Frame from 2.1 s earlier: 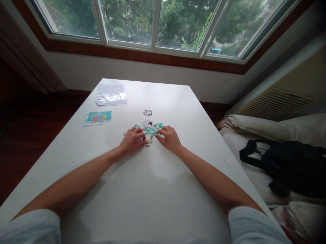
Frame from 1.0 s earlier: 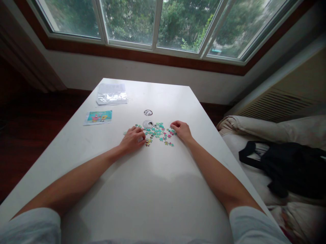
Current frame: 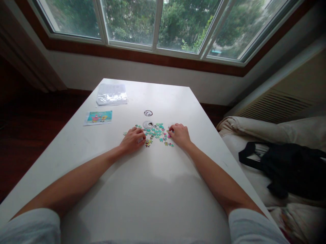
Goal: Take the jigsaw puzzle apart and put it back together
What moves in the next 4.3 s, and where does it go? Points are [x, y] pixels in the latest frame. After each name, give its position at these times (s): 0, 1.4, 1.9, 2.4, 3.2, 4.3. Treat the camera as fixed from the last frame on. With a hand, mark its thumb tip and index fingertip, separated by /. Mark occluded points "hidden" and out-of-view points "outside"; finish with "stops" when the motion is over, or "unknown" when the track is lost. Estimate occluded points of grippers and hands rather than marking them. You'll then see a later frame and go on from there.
small jigsaw piece: [170, 130] [153, 141] [152, 142] [151, 143] [151, 143] hidden
right hand: [170, 131]/[170, 131] [154, 143]/[153, 144] [154, 143]/[153, 145] [152, 146]/[152, 145] [152, 145]/[151, 146] [156, 137]/[156, 135]

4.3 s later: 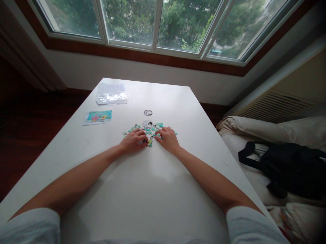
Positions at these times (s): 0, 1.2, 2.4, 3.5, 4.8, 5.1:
small turquoise jigsaw piece: [156, 135] [158, 135] [154, 137] [153, 143] stops
right hand: [156, 137]/[156, 134] [158, 136]/[157, 134] [156, 138]/[154, 136] [152, 143]/[154, 144] [159, 133]/[162, 137] [160, 132]/[162, 136]

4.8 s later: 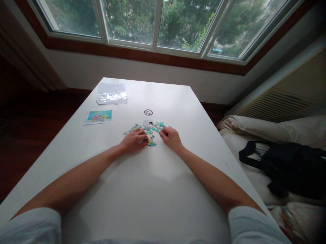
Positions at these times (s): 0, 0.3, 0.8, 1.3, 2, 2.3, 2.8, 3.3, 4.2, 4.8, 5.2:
right hand: [160, 132]/[162, 136] [161, 131]/[163, 136] [157, 135]/[155, 129] [160, 131]/[157, 130] [159, 133]/[158, 130] [159, 132]/[158, 130] [160, 134]/[158, 131] [160, 133]/[159, 132] [160, 134]/[159, 134] [160, 138]/[158, 138] [155, 138]/[153, 135]

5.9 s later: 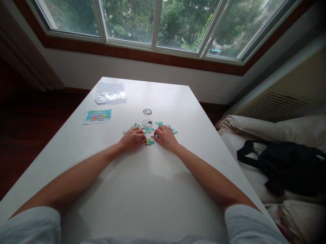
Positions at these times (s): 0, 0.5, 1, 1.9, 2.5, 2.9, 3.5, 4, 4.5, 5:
small dark-patterned jigsaw piece: [155, 136] [153, 136] [152, 136] [154, 136] [151, 140] [149, 141] [148, 143] [148, 145] [148, 145] hidden
left hand: [145, 140]/[145, 142] [144, 138]/[144, 140] [144, 138]/[145, 140] [146, 141]/[148, 144] [145, 140]/[149, 142] [146, 139]/[149, 141] [145, 139]/[149, 141] [140, 133]/[144, 130] [140, 133]/[142, 132] [139, 134]/[140, 134]
right hand: [154, 138]/[155, 136] [155, 137]/[153, 137] [152, 137]/[152, 136] [155, 136]/[154, 134] [153, 140]/[152, 141] [149, 142]/[150, 142] [149, 144]/[149, 142] [151, 140]/[151, 141] [151, 140]/[151, 140] [151, 141]/[150, 138]

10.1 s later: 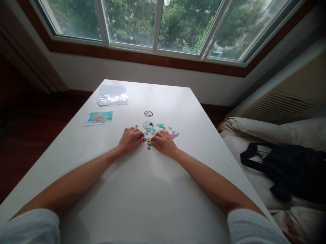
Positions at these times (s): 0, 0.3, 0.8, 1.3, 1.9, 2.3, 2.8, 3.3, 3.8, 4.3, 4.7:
left hand: [144, 139]/[144, 138] [144, 140]/[145, 139] [144, 139]/[146, 138] [143, 140]/[144, 139] [144, 141]/[144, 143] [146, 140]/[144, 143] [138, 137]/[138, 126] [140, 141]/[138, 128] [141, 139]/[140, 128] stops
right hand: [152, 143]/[152, 142] [152, 143]/[152, 142] [151, 143]/[151, 143] [151, 144]/[151, 143] [151, 144]/[151, 143] [158, 137]/[157, 135] [156, 140]/[159, 128] [159, 136]/[160, 130] [159, 133]/[158, 129] [163, 130]/[163, 127] [157, 137]/[158, 126]

